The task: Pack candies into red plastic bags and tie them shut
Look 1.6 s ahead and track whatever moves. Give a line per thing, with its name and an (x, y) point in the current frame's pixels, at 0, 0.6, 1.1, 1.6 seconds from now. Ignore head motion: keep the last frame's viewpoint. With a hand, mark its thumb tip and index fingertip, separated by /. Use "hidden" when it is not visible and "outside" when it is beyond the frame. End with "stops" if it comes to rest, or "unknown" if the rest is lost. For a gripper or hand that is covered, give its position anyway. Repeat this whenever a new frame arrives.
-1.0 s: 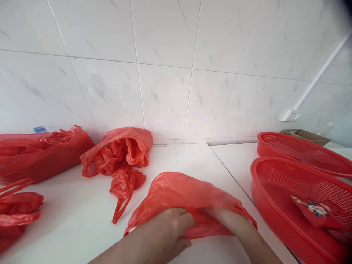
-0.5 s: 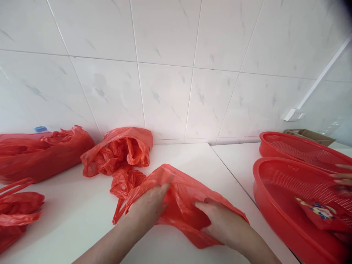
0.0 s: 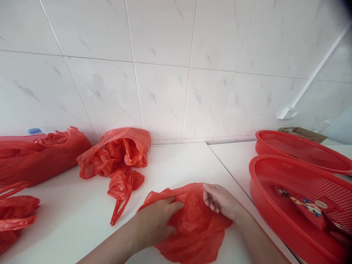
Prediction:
red plastic bag: (191, 221) (179, 211) (197, 215) (200, 215)
left hand: (168, 229)/(183, 216) (156, 191)/(164, 193) (174, 204)/(188, 200) (189, 245)/(186, 244)
right hand: (203, 183)/(205, 198) (196, 219)/(191, 219) (200, 187)/(195, 192) (209, 175)/(204, 175)

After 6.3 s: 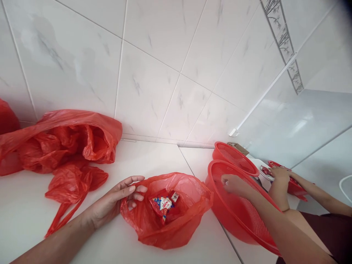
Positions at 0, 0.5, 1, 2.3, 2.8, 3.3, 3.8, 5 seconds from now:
red plastic bag: (168, 210) (168, 211) (168, 211) (166, 209) (163, 200) (149, 228) (160, 215) (157, 212)
small dark red candy packet: hidden hidden (221, 169) (163, 194) hidden hidden hidden hidden
left hand: (137, 186)/(143, 179) (137, 187)/(143, 180) (138, 187)/(144, 179) (119, 166)/(117, 161) (120, 152)/(114, 129) (150, 190)/(170, 189) (153, 183)/(160, 192) (140, 210)/(143, 174)

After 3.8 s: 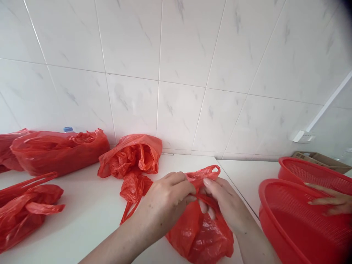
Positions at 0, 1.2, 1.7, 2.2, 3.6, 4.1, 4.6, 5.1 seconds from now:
red plastic bag: (199, 227) (195, 224) (195, 224) (195, 224) (199, 240) (191, 235) (68, 200) (75, 200)
red plastic bag: (135, 188) (135, 188) (135, 188) (135, 188) (135, 188) (135, 188) (135, 188) (148, 188)
left hand: (189, 192)/(196, 203) (180, 218)/(180, 183) unknown
right hand: (202, 178)/(197, 201) (214, 187)/(213, 170) unknown

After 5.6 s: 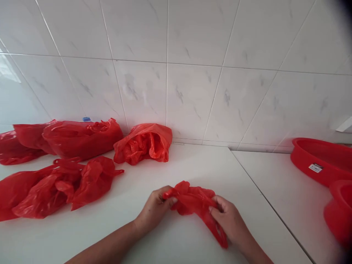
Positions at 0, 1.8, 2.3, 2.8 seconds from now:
red plastic bag: (194, 202) (212, 219) (200, 206) (204, 212)
left hand: (177, 197)/(177, 204) (204, 246)/(209, 248) (168, 198)/(191, 193) (180, 239)/(180, 258)
right hand: (211, 209)/(210, 211) (211, 256)/(203, 230) (222, 213)/(217, 195) (224, 202)/(227, 213)

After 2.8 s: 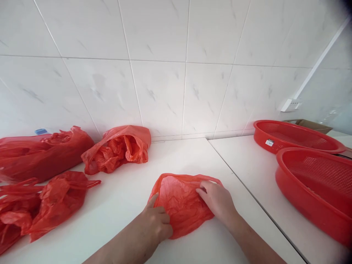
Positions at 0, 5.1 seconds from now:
left hand: (160, 233)/(161, 250) (161, 207)/(164, 192)
right hand: (201, 188)/(204, 196) (220, 179)/(226, 177)

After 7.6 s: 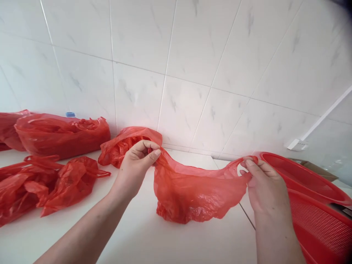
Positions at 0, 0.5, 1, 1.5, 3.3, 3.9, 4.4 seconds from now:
red plastic bag: (195, 192) (185, 205) (194, 208) (190, 212) hidden (176, 215) (187, 231)
left hand: (161, 149)/(158, 150) (177, 175)/(182, 165) (186, 191)/(194, 197) (179, 183)/(180, 188) unknown
right hand: (247, 160)/(249, 161) (213, 169)/(196, 166) (198, 171)/(197, 196) (195, 194)/(186, 190) unknown

